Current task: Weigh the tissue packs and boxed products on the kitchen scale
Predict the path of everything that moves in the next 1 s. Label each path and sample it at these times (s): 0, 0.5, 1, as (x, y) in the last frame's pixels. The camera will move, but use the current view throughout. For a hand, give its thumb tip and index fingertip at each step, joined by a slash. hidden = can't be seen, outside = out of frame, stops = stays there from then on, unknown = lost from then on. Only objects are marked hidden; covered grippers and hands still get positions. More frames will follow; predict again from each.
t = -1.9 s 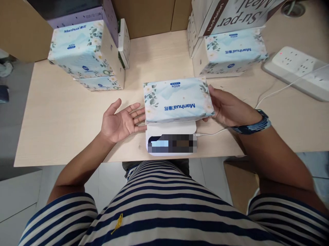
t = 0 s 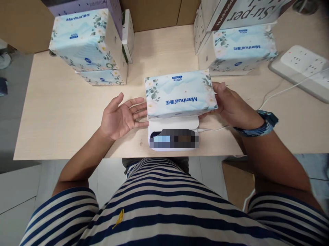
left hand: (118, 89)/(142, 100) (114, 85)/(138, 96) (118, 92)/(133, 89)
right hand: (216, 81)/(192, 90) (260, 65)/(215, 76) (286, 80)/(260, 45)

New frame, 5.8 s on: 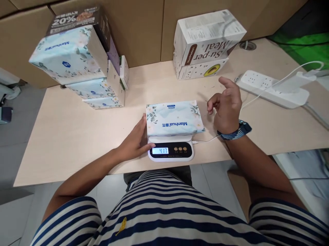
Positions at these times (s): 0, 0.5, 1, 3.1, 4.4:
Manhua floral tissue pack: (174, 120) (174, 120) (174, 120) (15, 27) (22, 9)
white and brown Super Meal box: (208, 37) (208, 37) (208, 37) (208, 37) (171, 114)
left hand: (155, 149)/(149, 114) (154, 148)/(143, 113) (157, 149)/(148, 113) outside/(34, 38) (118, 153)/(137, 125)
right hand: (225, 87)/(214, 79) (226, 89)/(215, 80) (222, 89)/(210, 81) (96, 48)/(74, 10) (200, 138)/(198, 119)

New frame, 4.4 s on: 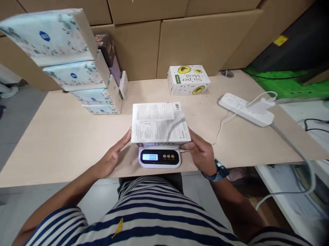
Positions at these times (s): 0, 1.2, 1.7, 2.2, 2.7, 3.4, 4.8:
right hand: (185, 147)/(183, 130) (206, 107)/(189, 102) (199, 109)/(181, 106) (198, 110)/(181, 106) (197, 110)/(181, 106) (194, 112)/(179, 108) (183, 122)/(175, 109)

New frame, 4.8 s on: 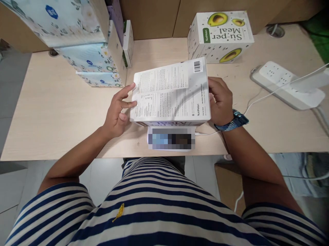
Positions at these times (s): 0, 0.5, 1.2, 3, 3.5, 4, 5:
white and brown Super Meal box: (171, 93) (156, 94) (104, 121) (93, 95) stops
avocado Super Meal box: (221, 36) (221, 36) (221, 36) (216, 27) (174, 101) (183, 97) (182, 100)
left hand: (123, 117)/(136, 105) (123, 107)/(126, 112) (97, 141)/(104, 125) unknown
right hand: (206, 97)/(196, 80) (197, 111)/(194, 72) (131, 138)/(118, 115) (246, 19)/(241, 21) (206, 122)/(208, 106) (245, 97)/(218, 100) (225, 103)/(211, 93)

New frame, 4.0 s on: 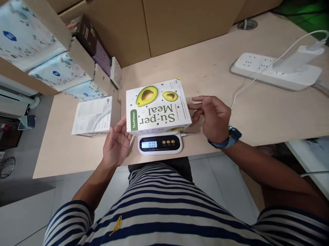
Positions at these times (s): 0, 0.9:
left hand: (111, 122)/(128, 115) (117, 124)/(138, 118)
right hand: (204, 98)/(190, 102) (192, 105)/(184, 98)

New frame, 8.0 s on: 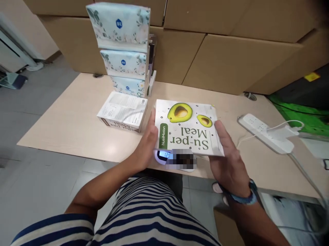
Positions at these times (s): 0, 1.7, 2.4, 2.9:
avocado Super Meal box: (187, 127) (122, 103) (121, 103) (162, 104)
left hand: (146, 128)/(154, 104) (80, 88)/(111, 89) (76, 90)/(110, 90) (64, 140)/(114, 88)

